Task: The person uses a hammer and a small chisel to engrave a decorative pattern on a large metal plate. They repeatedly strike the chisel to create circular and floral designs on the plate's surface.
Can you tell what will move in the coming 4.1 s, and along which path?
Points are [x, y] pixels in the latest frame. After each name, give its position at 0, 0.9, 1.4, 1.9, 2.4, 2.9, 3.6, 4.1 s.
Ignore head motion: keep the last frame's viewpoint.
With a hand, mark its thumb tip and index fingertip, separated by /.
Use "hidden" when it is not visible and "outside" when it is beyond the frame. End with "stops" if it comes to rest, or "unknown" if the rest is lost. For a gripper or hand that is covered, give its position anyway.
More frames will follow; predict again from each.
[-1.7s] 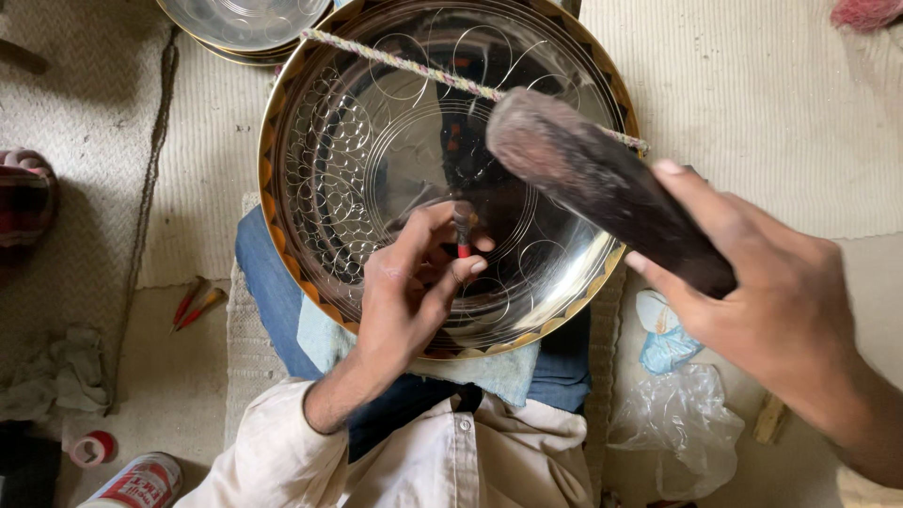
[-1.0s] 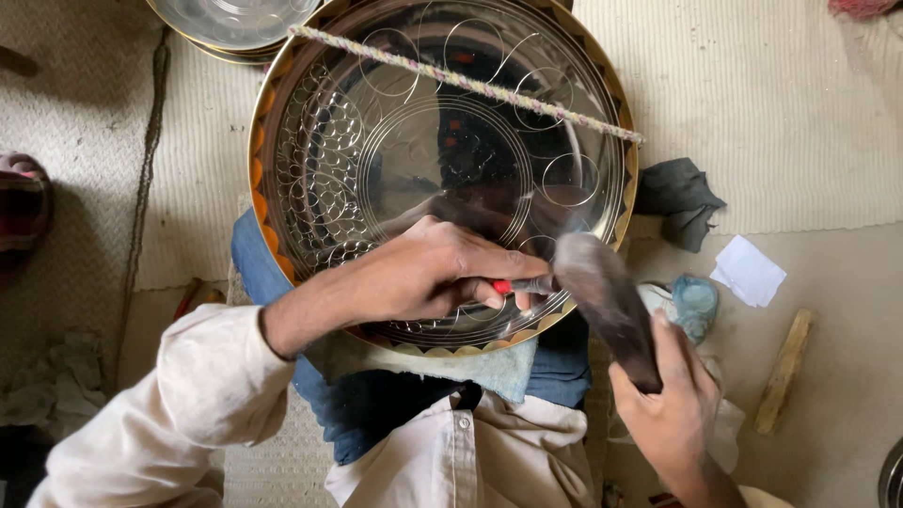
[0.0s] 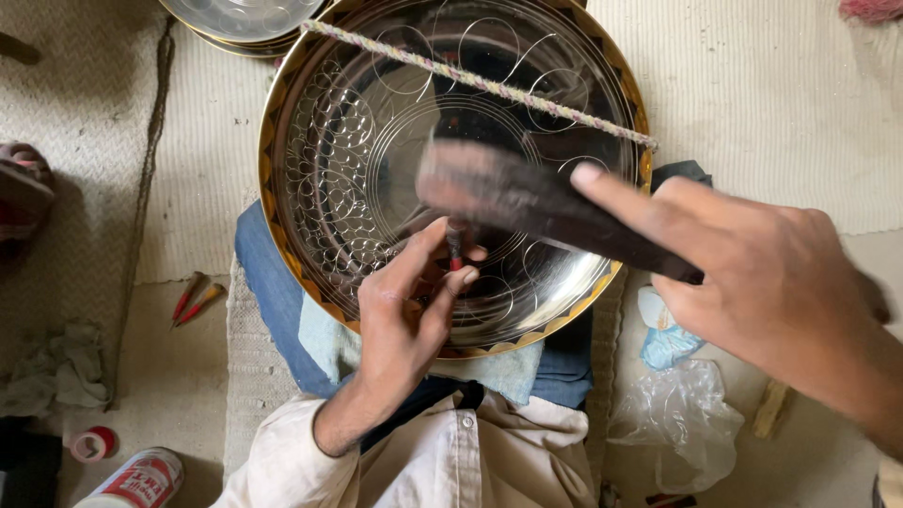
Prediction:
dark wooden mallet stick: [600, 223] [671, 272] [629, 307] [607, 239] [583, 212] [619, 225] [626, 378] [665, 274]
small metal chisel with red grip: [456, 257] [512, 273] [511, 300] [463, 260] [449, 261] [487, 274] [518, 338] [488, 278]
left hand: [466, 269]/[453, 218] [475, 291]/[532, 246] [469, 302]/[557, 277] [467, 278]/[465, 220] [467, 277]/[448, 235] [489, 290]/[500, 239] [467, 328]/[562, 336] [483, 302]/[519, 252]
right hand: [649, 264]/[603, 177] [644, 336]/[708, 257] [626, 355]/[677, 298] [649, 275]/[593, 195] [659, 271]/[607, 173] [643, 306]/[653, 190] [606, 396]/[669, 374] [655, 338]/[707, 255]

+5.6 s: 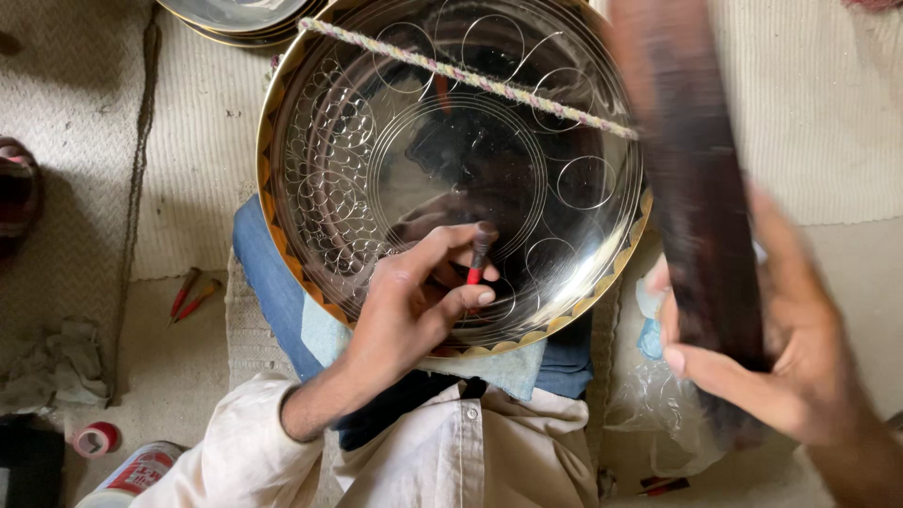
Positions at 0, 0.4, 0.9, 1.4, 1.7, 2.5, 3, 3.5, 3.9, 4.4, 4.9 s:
dark wooden mallet stick: [694, 212] [791, 267] [619, 295] [615, 360] [659, 431] [615, 262] [575, 189] [668, 213] [631, 282] [606, 313] [562, 248]
small metal chisel with red grip: [476, 268] [489, 271] [508, 285] [521, 325] [517, 352] [479, 276] [442, 270] [487, 280] [510, 291] [502, 301] [397, 276]
left hand: [487, 293]/[484, 234] [491, 293]/[504, 227] [485, 303]/[542, 249] [467, 325]/[570, 317] [468, 341]/[567, 355] [475, 298]/[497, 237] [453, 292]/[446, 240] [485, 301]/[505, 241] [485, 314]/[540, 262] [468, 307]/[536, 264] [414, 287]/[370, 244]
right hand: [667, 350]/[677, 241] [681, 349]/[788, 269] [645, 364]/[668, 293] [604, 405]/[648, 373] [606, 406]/[619, 413] [656, 343]/[658, 237] [642, 267]/[591, 174] [673, 297]/[744, 186] [641, 362]/[670, 282] [622, 377]/[644, 310] [624, 302]/[592, 224]

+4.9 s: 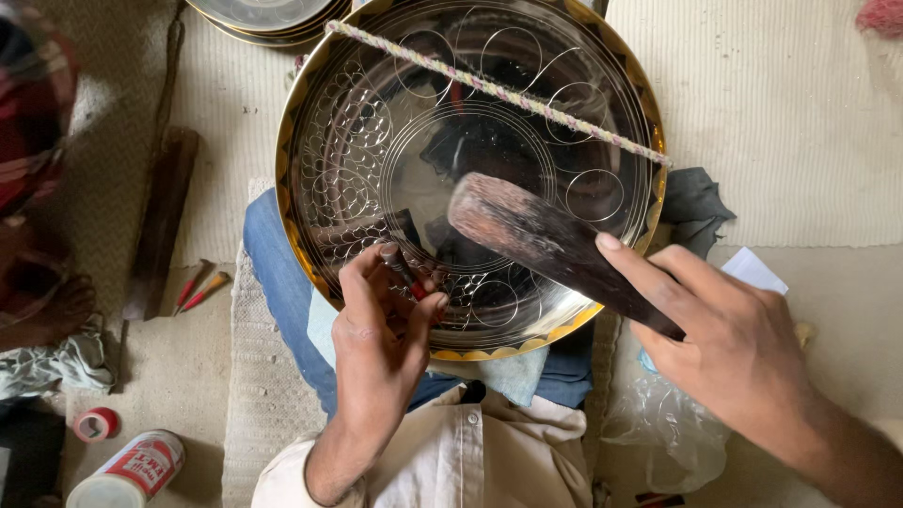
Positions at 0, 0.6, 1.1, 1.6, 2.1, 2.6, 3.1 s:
dark wooden mallet stick: [578, 261] [588, 246] [579, 244] [638, 189] [582, 214] [604, 192] [571, 207]
small metal chisel with red grip: [412, 281] [411, 286] [436, 281] [456, 279] [445, 275] [455, 272] [447, 271]
left hand: [429, 293]/[388, 247] [432, 293]/[389, 257] [441, 297]/[428, 229] [450, 303]/[461, 230] [453, 296]/[443, 235] [463, 291]/[454, 233] [462, 290]/[443, 244]
right hand: [637, 319]/[613, 240] [629, 276]/[531, 197] [662, 282]/[553, 204] [663, 300]/[669, 152] [654, 279]/[601, 172] [660, 283]/[643, 160] [643, 272]/[571, 157]

